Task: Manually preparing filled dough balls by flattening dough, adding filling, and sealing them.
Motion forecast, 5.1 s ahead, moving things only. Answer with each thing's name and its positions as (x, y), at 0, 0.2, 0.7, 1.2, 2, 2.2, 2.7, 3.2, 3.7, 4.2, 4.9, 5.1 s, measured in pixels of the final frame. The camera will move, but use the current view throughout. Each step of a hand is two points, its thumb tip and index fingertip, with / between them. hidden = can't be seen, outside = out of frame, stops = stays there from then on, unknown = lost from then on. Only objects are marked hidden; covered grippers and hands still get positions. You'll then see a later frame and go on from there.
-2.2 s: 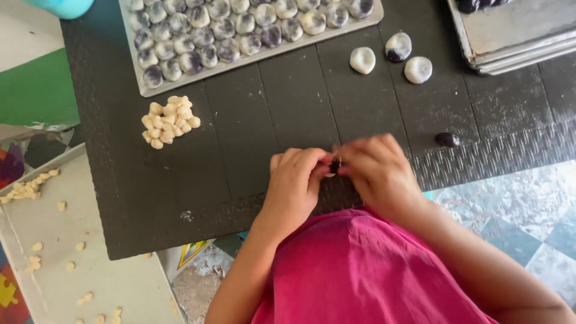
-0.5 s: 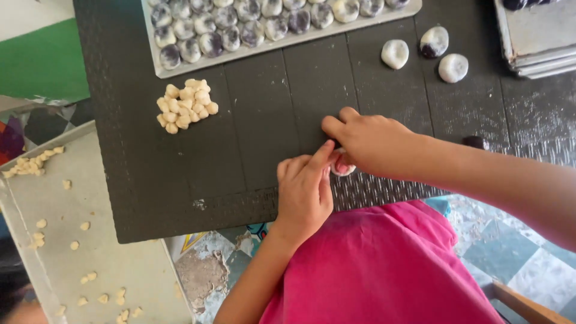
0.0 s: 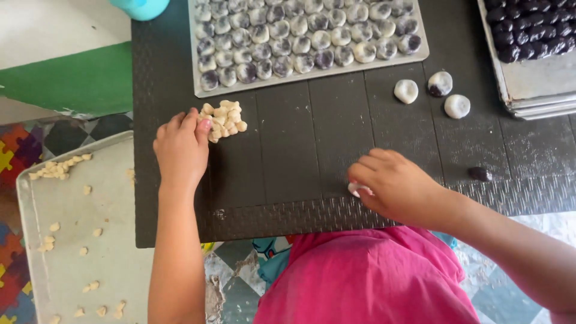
filled white dough ball: (358, 189) (377, 89) (365, 97) stops
filled white dough ball: hidden (200, 125) (234, 145) (356, 171) (361, 174) (363, 170) (359, 184) (369, 160) (361, 171) (354, 180) (352, 183) (353, 178)
filled white dough ball: hidden hidden hidden (294, 158) (294, 158) (294, 158) (294, 158) (294, 158) (294, 158) (294, 158) (303, 168) (303, 173)
dark purple filling ball: (480, 174) (480, 174) (480, 174) (480, 174) (440, 171) hidden hidden hidden hidden hidden hidden hidden
left hand: (206, 122)/(194, 115) (213, 132)/(192, 119) (251, 155)/(234, 145) (353, 188)/(353, 162) (358, 171)/(360, 163) (360, 167)/(356, 168) (362, 186)/(368, 175) (381, 174)/(374, 156) (360, 175)/(366, 169) (339, 182)/(349, 176) (305, 174)/(304, 160) (306, 179)/(305, 167)
right hand: (357, 189)/(359, 183) (378, 102)/(380, 104) (349, 185)/(346, 172) (354, 182)/(355, 171) (437, 180)/(440, 161) (364, 184)/(366, 173) (368, 185)/(363, 183) (371, 165)/(370, 162) (370, 172)/(360, 162) (358, 184)/(350, 155) (355, 182)/(350, 172) (353, 185)/(348, 172)

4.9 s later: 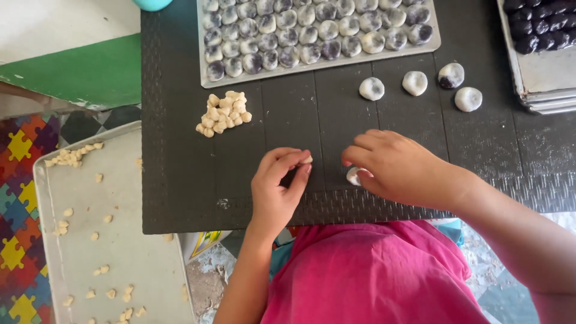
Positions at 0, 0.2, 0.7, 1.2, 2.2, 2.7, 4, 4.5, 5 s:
filled white dough ball: (356, 176) (357, 171) (339, 96) stops
filled white dough ball: (306, 159) (307, 164) (327, 162) (367, 163) (372, 165) (372, 165) (366, 165) (367, 164) (367, 175)
clump of dark purple filling balls: hidden hidden hidden hidden outside outside (478, 135) stops
dark purple filling ball: hidden hidden hidden hidden hidden hidden (431, 145) (369, 168) (368, 182)
left hand: (309, 165)/(308, 151) (309, 170)/(308, 158) (329, 167)/(329, 156) (375, 208)/(362, 160) (372, 194)/(363, 161) (371, 194)/(364, 160) (359, 164)/(360, 153) (367, 177)/(363, 160) (363, 184)/(364, 165)
right hand: (359, 174)/(354, 164) (357, 178)/(352, 164) (335, 125)/(343, 106) (372, 192)/(369, 161) outside outside (430, 152)/(428, 134) (366, 166)/(366, 143) (372, 181)/(376, 167)

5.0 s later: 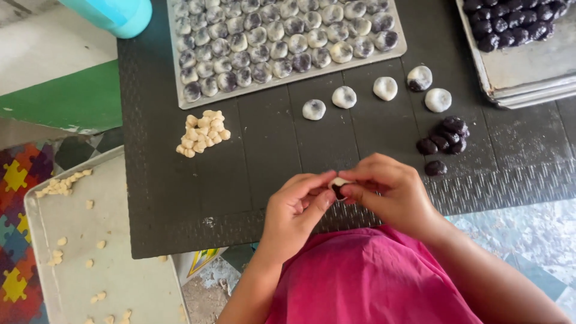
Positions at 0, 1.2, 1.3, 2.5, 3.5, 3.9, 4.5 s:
filled white dough ball: (339, 184) (334, 184) (335, 185) (279, 115) stops
filled white dough ball: hidden hidden hidden (318, 189) (336, 176) (334, 176) (335, 190)
dark purple filling ball: (436, 168) (436, 168) (436, 168) (436, 168) (434, 166) (336, 176) (344, 194)
left hand: (334, 195)/(333, 176) (318, 189)/(325, 177) (315, 191)/(325, 181) (312, 198)/(306, 191) (346, 212)/(341, 178) (331, 171)/(331, 168) (336, 193)/(334, 180)
right hand: (342, 190)/(345, 177) (331, 186)/(326, 160) (332, 188)/(328, 162) (322, 191)/(319, 181) (430, 179)/(436, 158) (342, 182)/(339, 177) (338, 203)/(337, 186)

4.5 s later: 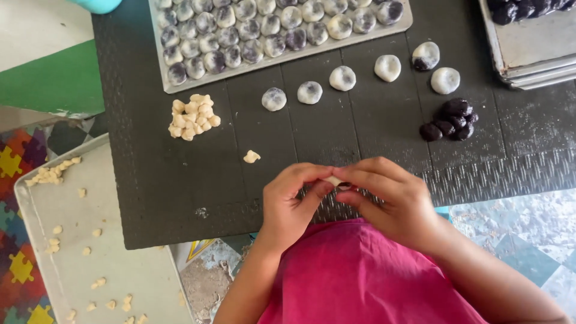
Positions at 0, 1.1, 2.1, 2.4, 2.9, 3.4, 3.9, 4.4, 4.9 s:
filled white dough ball: (334, 181) (345, 170) (386, 100) (387, 93) stops
filled white dough ball: (251, 157) (251, 157) (270, 154) (328, 163) (340, 162) (338, 162) (335, 164) (340, 172) (342, 168)
dark purple filling ball: hidden hidden hidden hidden hidden (501, 98) (337, 166) (343, 177) hidden
left hand: (335, 184)/(332, 171) (342, 174)/(341, 152) (269, 159)/(269, 150) (322, 171)/(318, 146) (347, 199)/(337, 155) (347, 203)/(343, 165) (330, 155)/(327, 156) (335, 175)/(338, 161) (360, 185)/(349, 153)
right hand: (336, 196)/(336, 178) (350, 170)/(346, 159) (384, 100)/(392, 112) (331, 165)/(330, 156) (347, 182)/(346, 159) (491, 107)/(493, 82) (347, 177)/(340, 168) (336, 187)/(340, 155) (348, 158)/(347, 155)

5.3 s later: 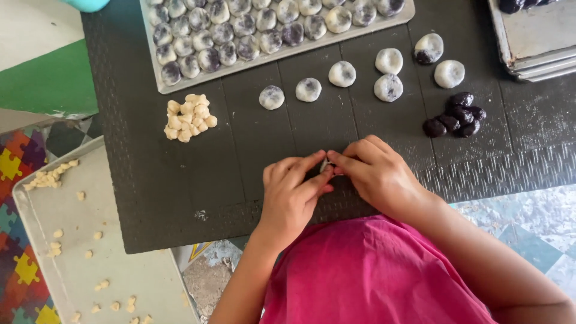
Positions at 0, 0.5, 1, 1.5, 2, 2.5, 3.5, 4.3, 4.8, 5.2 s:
filled white dough ball: (326, 167) (332, 164) (332, 163) (332, 167) (335, 168) (345, 92) (333, 107) (333, 107) (331, 104) (337, 114)
left hand: (335, 183)/(332, 171) (325, 167)/(329, 141) (326, 171)/(327, 151) (309, 176)/(312, 166) (249, 177)/(256, 170) (169, 138)/(169, 124) (346, 192)/(340, 159) (361, 130)/(357, 101) (334, 110)/(323, 95) (337, 117)/(333, 112)
right hand: (339, 161)/(334, 158) (333, 163)/(333, 150) (331, 163)/(333, 154) (325, 176)/(320, 141) (331, 171)/(323, 158) (329, 111)/(334, 115) (341, 180)/(338, 165) (484, 117)/(462, 85) (464, 109)/(464, 93) (406, 145)/(400, 130)

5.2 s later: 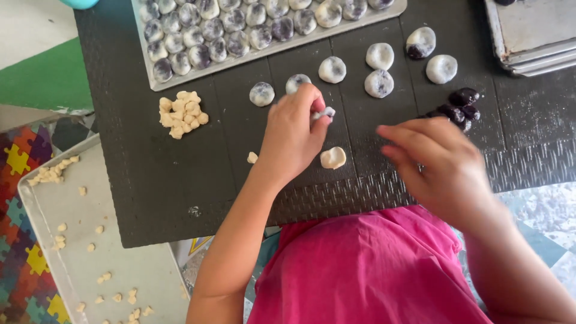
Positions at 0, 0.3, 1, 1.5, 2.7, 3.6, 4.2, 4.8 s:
filled white dough ball: (324, 113) (328, 152) (329, 166) (331, 170) (323, 173) (307, 142) stops
left hand: (323, 117)/(318, 112) (334, 152)/(336, 135) (329, 174)/(335, 157) (327, 179)/(327, 162) (307, 183)/(304, 170) (302, 148)/(295, 141) (303, 143)/(298, 138) (307, 150)/(289, 132)
right hand: (389, 146)/(382, 130) (336, 157)/(338, 143) (338, 174)/(340, 152) (332, 177)/(331, 161) (334, 183)/(334, 172) (298, 134)/(301, 125) (305, 135)/(304, 131) (305, 133)/(312, 110)

